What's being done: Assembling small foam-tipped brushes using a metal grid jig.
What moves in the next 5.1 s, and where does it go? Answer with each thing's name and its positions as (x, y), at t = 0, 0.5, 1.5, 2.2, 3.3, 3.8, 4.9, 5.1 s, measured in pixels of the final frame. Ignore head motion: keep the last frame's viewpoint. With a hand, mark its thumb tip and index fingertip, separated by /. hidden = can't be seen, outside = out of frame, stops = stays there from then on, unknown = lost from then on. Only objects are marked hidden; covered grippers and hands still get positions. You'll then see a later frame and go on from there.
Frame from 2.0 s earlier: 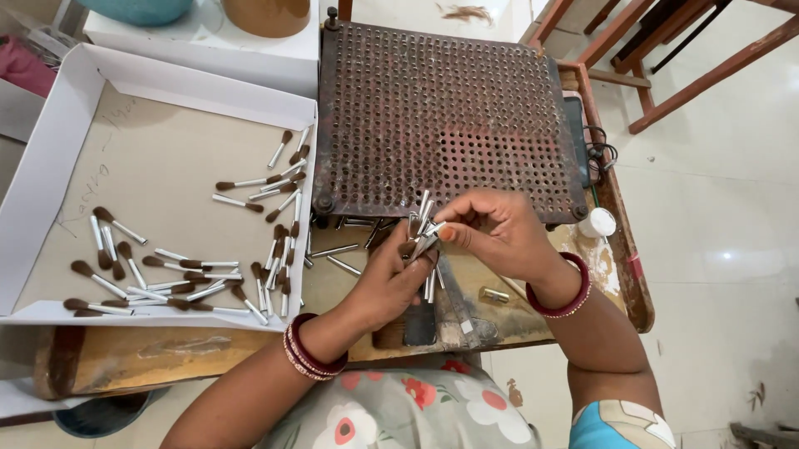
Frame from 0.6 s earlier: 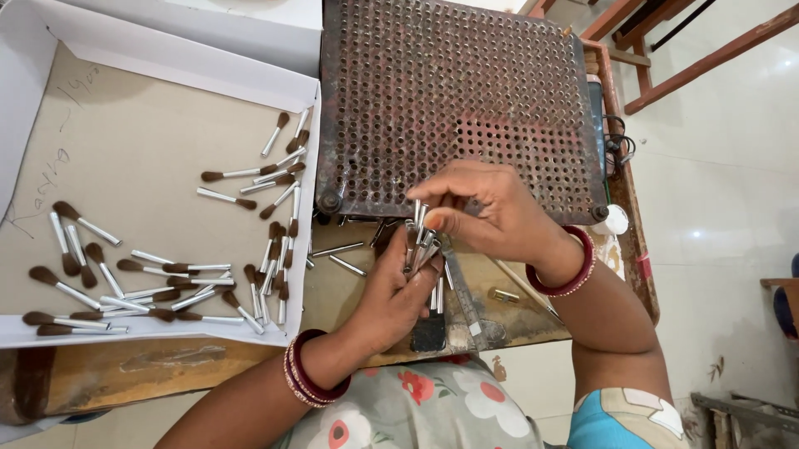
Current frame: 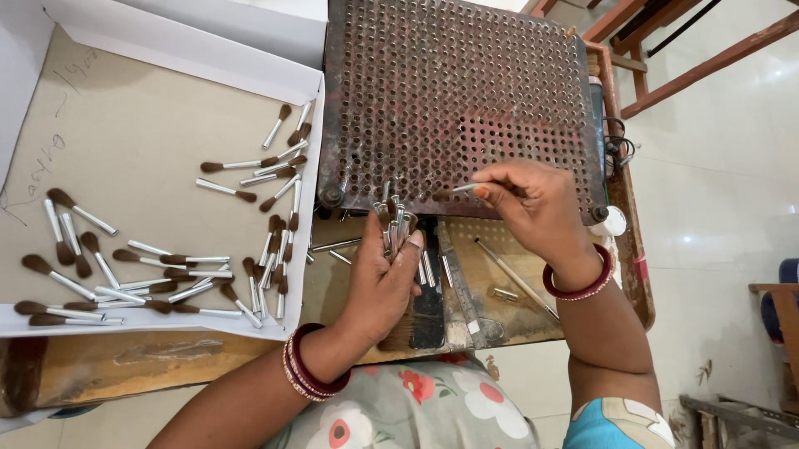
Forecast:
bunch of silver brush heads: (395, 224) (409, 229) (479, 344) (476, 344) (424, 246) (432, 260) (419, 244) (423, 246)
brown-tipped silver brush head: (462, 190) (429, 204) hidden hidden hidden hidden hidden hidden
brown-tipped silver brush head: hidden hidden hidden hidden hidden (444, 246) (477, 191) (467, 191)
left hand: (417, 239)/(407, 211) (431, 248)/(422, 227) (480, 366)/(492, 347) (476, 367)/(491, 350) (444, 261)/(442, 234) (456, 274)/(456, 245) (438, 258)/(434, 240) (442, 261)/(437, 244)
right hand: (476, 189)/(477, 178) (434, 201)/(464, 191) (381, 243)/(378, 237) (430, 203)/(426, 160) (453, 211)/(452, 195) (445, 262)/(444, 237) (494, 187)/(499, 177) (471, 181)/(495, 182)

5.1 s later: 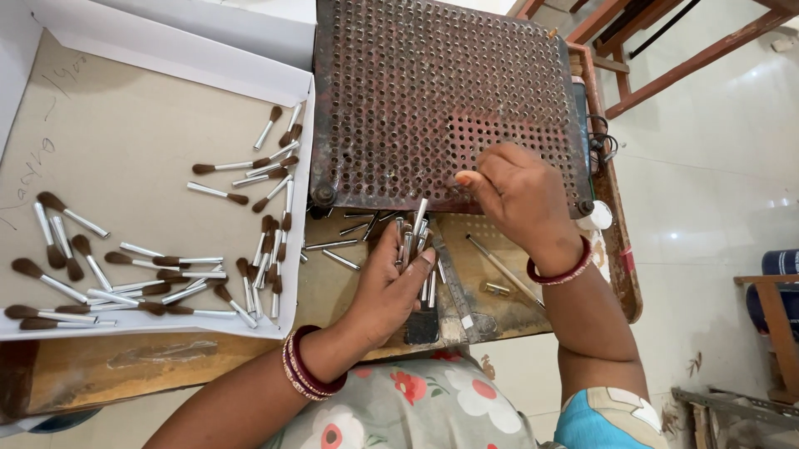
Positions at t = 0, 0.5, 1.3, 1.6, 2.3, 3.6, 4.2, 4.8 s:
bunch of silver brush heads: (412, 239) (420, 248) (404, 233) (394, 227) (393, 227) (447, 254) (420, 154) (426, 169)
brown-tipped silver brush head: (419, 217) (441, 222) hidden hidden hidden hidden hidden hidden
brown-tipped silver brush head: hidden hidden hidden hidden hidden (470, 247) (520, 111) (509, 108)
left hand: (431, 254)/(426, 238) (439, 262)/(434, 249) (423, 245)/(417, 223) (416, 236)/(410, 217) (416, 237)/(408, 224) (467, 271)/(466, 255) (449, 157)/(435, 145) (452, 173)/(440, 163)
right hand: (458, 174)/(481, 175) (454, 218)/(448, 209) (432, 189)/(461, 174) (439, 257)/(447, 220) (483, 193)/(486, 184) (478, 256)/(475, 232) (539, 110)/(537, 103) (517, 93)/(538, 110)

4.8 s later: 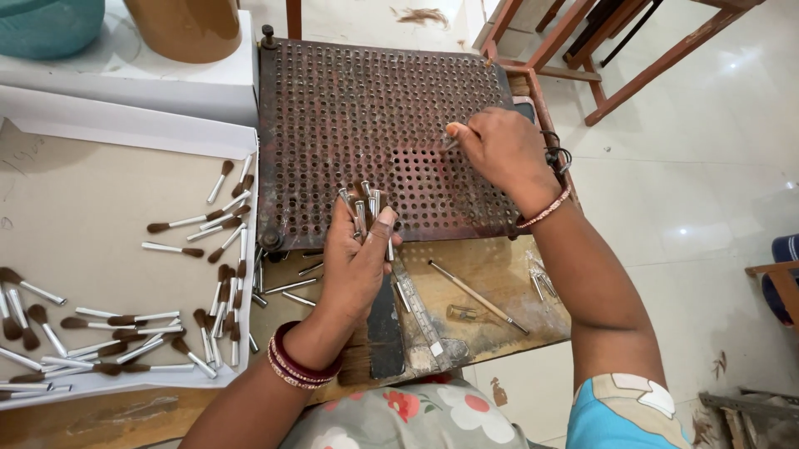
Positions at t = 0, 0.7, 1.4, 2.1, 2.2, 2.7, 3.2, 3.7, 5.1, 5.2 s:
bunch of silver brush heads: (366, 212) (394, 226) (362, 209) (371, 214) (380, 216) (366, 217) stops
brown-tipped silver brush head: hidden (408, 211) (405, 142) hidden hidden hidden hidden hidden hidden hidden
brown-tipped silver brush head: hidden hidden hidden hidden hidden (408, 162) (400, 159) (391, 152) stops
brown-tipped silver brush head: hidden hidden hidden hidden hidden (411, 151) (408, 154) (405, 158) (409, 136) (419, 128)
left hand: (389, 213)/(380, 204) (419, 236)/(402, 191) (386, 213)/(373, 189) (396, 218)/(391, 201) (403, 222)/(399, 207) (391, 216)/(386, 195) stops
right hand: (450, 128)/(475, 140) (410, 223)/(413, 222) (421, 133)/(422, 128) (387, 147)/(403, 152) (387, 194)/(386, 179) (423, 146)/(424, 141) (410, 141)/(427, 145) (393, 131)/(416, 140) (423, 120)/(435, 128) (438, 126)/(439, 124)

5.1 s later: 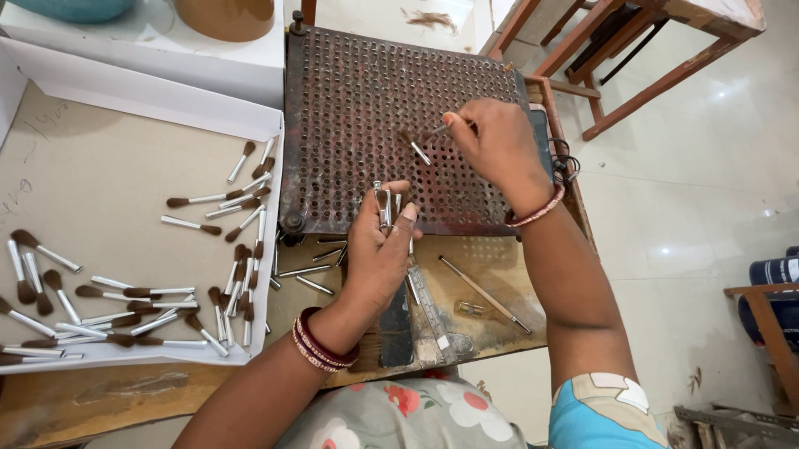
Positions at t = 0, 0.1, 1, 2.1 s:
brown-tipped silver brush head: (416, 148) (416, 148) (416, 148) (468, 111)
brown-tipped silver brush head: (433, 132) (444, 124) (455, 143) hidden
right hand: (449, 117)/(459, 125) (463, 124)/(463, 122) (462, 124)/(476, 138) (473, 122)/(477, 124)

